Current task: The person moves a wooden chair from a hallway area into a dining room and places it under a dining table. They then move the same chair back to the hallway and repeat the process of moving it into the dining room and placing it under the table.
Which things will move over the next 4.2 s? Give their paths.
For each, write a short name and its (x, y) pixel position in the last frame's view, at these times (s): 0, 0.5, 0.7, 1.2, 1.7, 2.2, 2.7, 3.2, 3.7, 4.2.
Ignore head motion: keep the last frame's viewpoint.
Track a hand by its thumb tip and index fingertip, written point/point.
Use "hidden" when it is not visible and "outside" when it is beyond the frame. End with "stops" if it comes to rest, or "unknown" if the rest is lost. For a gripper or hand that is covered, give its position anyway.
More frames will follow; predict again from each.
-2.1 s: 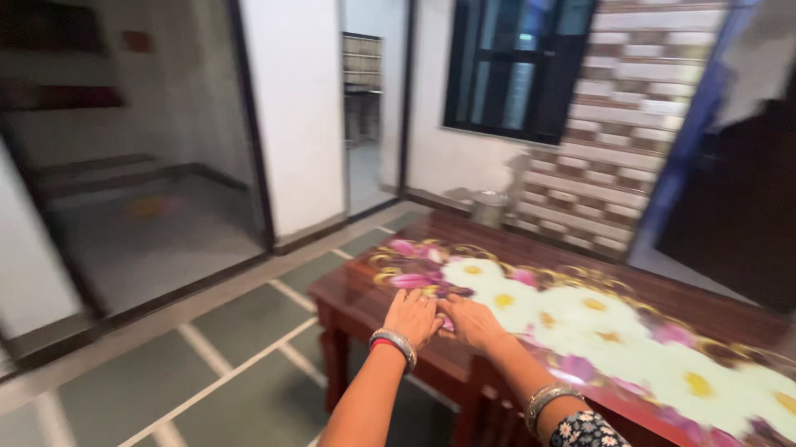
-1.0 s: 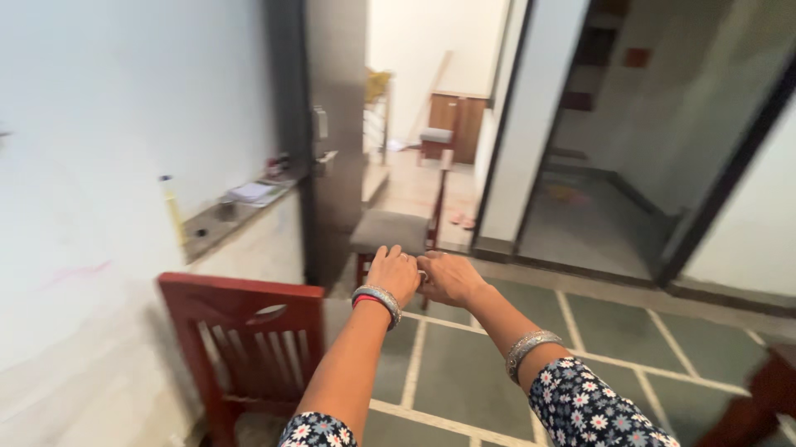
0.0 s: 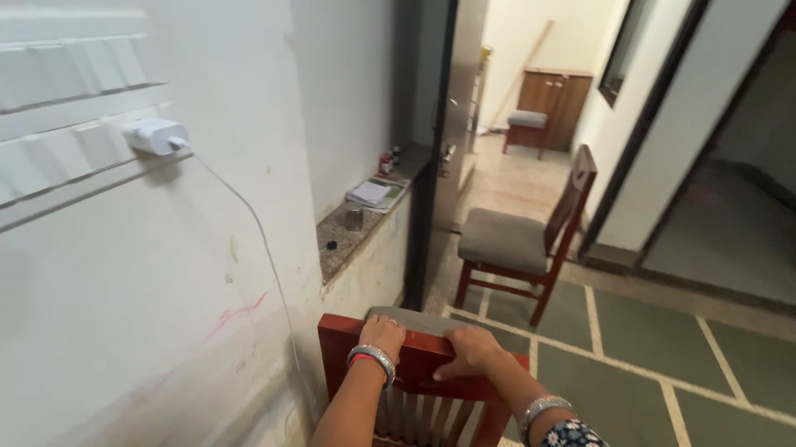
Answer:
red-brown wooden chair with grey seat: (420, 400) (397, 408) (392, 420) outside (395, 442) (416, 427) (475, 409) (528, 388) (573, 362) (605, 332)
left hand: (393, 361)/(395, 331) (394, 356)/(399, 360) (394, 365)/(398, 369) (390, 378)/(394, 383) (393, 380)/(408, 364) (421, 385)/(428, 351) (484, 380)/(485, 346) (546, 365)/(541, 334) (586, 340)/(579, 315) (620, 310)/(618, 289)
right hand: (438, 379)/(449, 346) (428, 405)/(450, 374) (419, 420)/(446, 393) outside/(434, 446) (402, 436)/(445, 423) (435, 425)/(477, 418) (506, 410)/(545, 405) (578, 386)/(613, 377) (620, 356)/(653, 349) (653, 322)/(683, 315)

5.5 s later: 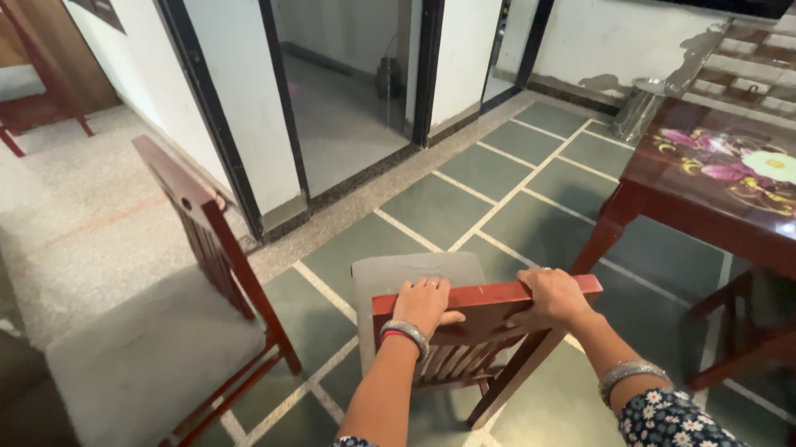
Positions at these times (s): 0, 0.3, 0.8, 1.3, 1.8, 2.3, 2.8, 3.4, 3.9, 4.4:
red-brown wooden chair with grey seat: (458, 343) (453, 306) (443, 269) (426, 232) (427, 205) (440, 174) (454, 152) (454, 129) (457, 117) (473, 106)
left hand: (463, 320)/(438, 293) (457, 288)/(436, 262) (454, 254)/(433, 233) (437, 219)/(421, 204) (437, 190)/(423, 177) (447, 161)/(435, 151) (459, 140)/(448, 131) (459, 119)/(453, 111) (463, 107)/(458, 101) (482, 95)/(477, 90)
right hand: (515, 322)/(527, 295) (504, 284)/(517, 262) (493, 255)/(505, 232) (471, 224)/(483, 203) (466, 197)/(481, 179) (474, 168)/(488, 152) (485, 148)/(499, 133) (482, 126)/(496, 112) (484, 115)/(499, 103) (502, 103)/(515, 89)

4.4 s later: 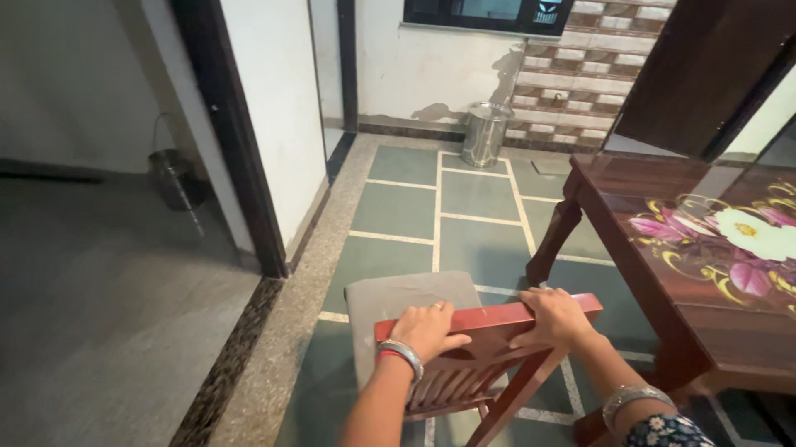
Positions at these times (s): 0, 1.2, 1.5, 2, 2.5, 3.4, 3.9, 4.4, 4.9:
red-brown wooden chair with grey seat: (458, 363) (432, 233) (425, 216) (429, 196) (434, 173) (436, 141) (442, 131) (450, 126) (461, 120)
left hand: (470, 340)/(442, 316) (436, 218)/(422, 205) (430, 204)/(418, 191) (437, 184)/(427, 172) (439, 161)/(431, 152) (443, 133)/(439, 125) (449, 123)/(447, 116) (460, 118)/(458, 112) (470, 111)/(469, 106)
right hand: (517, 344)/(518, 298) (472, 228)/(485, 208) (461, 211)/(477, 195) (465, 191)/(477, 176) (465, 170)/(477, 154) (463, 141)/(477, 131) (466, 129)/(480, 120) (474, 125)/(490, 115) (486, 120)/(500, 112)

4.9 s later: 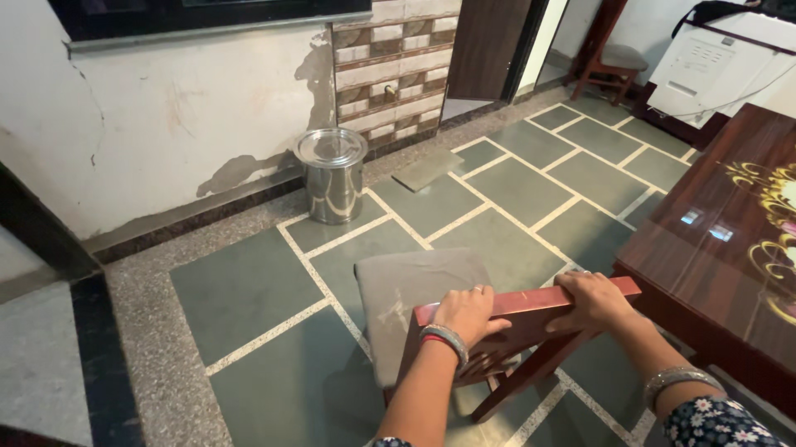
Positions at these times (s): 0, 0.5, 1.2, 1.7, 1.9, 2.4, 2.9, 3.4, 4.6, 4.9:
red-brown wooden chair with grey seat: (485, 340) (444, 291) (427, 245) (429, 219) (426, 209) (421, 188) (430, 166) (454, 145) (438, 138) (440, 126)
left hand: (510, 325)/(481, 299) (463, 280)/(443, 255) (452, 232)/(438, 213) (452, 208)/(443, 191) (447, 198)/(438, 182) (440, 179)/(437, 163) (447, 160)/(446, 148) (462, 140)/(462, 129) (445, 135)/(454, 126) (447, 119)/(457, 112)
right hand: (552, 329)/(561, 293) (503, 288)/(518, 259) (487, 241)/(502, 209) (489, 219)/(507, 201) (483, 210)/(498, 189) (474, 196)/(496, 173) (477, 176)/(498, 161) (485, 152)/(506, 141) (458, 150)/(481, 137) (456, 135)/(477, 129)

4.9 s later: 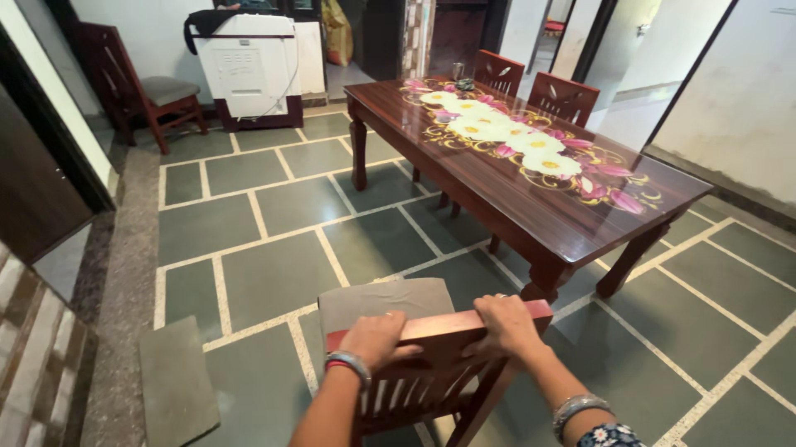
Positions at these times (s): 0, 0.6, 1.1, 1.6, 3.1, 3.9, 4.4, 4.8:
red-brown wooden chair with grey seat: (420, 370) (401, 309) (405, 269) (389, 238) (374, 193) (359, 160) (358, 149) (358, 136)
left hand: (420, 352)/(396, 327) (402, 293)/(382, 273) (400, 256)/(380, 240) (384, 226)/(369, 211) (372, 182)/(362, 169) (355, 150)/(350, 138) (355, 139)/(350, 127) (355, 126)/(352, 114)
right hand: (467, 353)/(484, 319) (443, 295)/(454, 263) (437, 258)/(449, 232) (418, 230)/(433, 210) (396, 187)/(412, 171) (375, 155)/(392, 144) (373, 146)/(390, 137) (371, 132)/(387, 124)

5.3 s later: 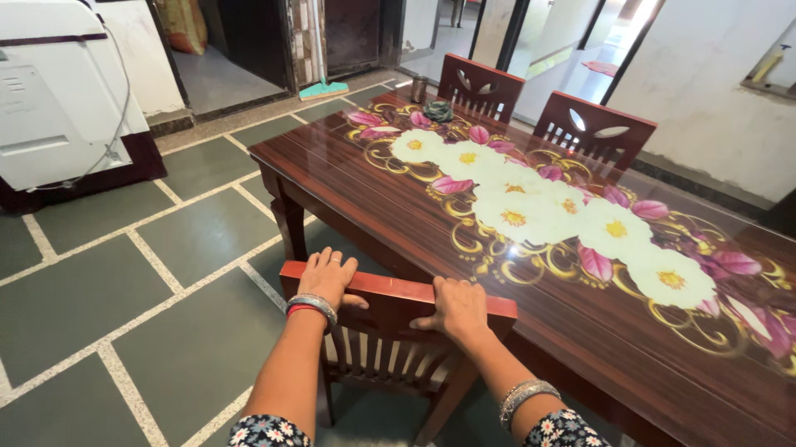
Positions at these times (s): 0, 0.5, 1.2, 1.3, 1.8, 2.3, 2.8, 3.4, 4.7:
red-brown wooden chair with grey seat: (391, 340) (354, 304) (318, 260) (317, 254) (313, 233) (317, 213) (313, 192) (295, 177) (265, 163)
left hand: (366, 308)/(349, 267) (340, 265)/(285, 212) (316, 228)/(271, 176) (315, 223)/(271, 172) (287, 190)/(275, 163) (318, 185)/(281, 148) (315, 168)/(284, 134) (315, 162)/(288, 127) (217, 90)/(205, 84)
right hand: (415, 328)/(443, 298) (379, 292)/(408, 266) (341, 252)/(371, 235) (338, 246)/(367, 228) (332, 225)/(359, 208) (333, 207)/(359, 192) (327, 187)/(350, 174) (314, 175)/(340, 164) (210, 99)/(221, 81)

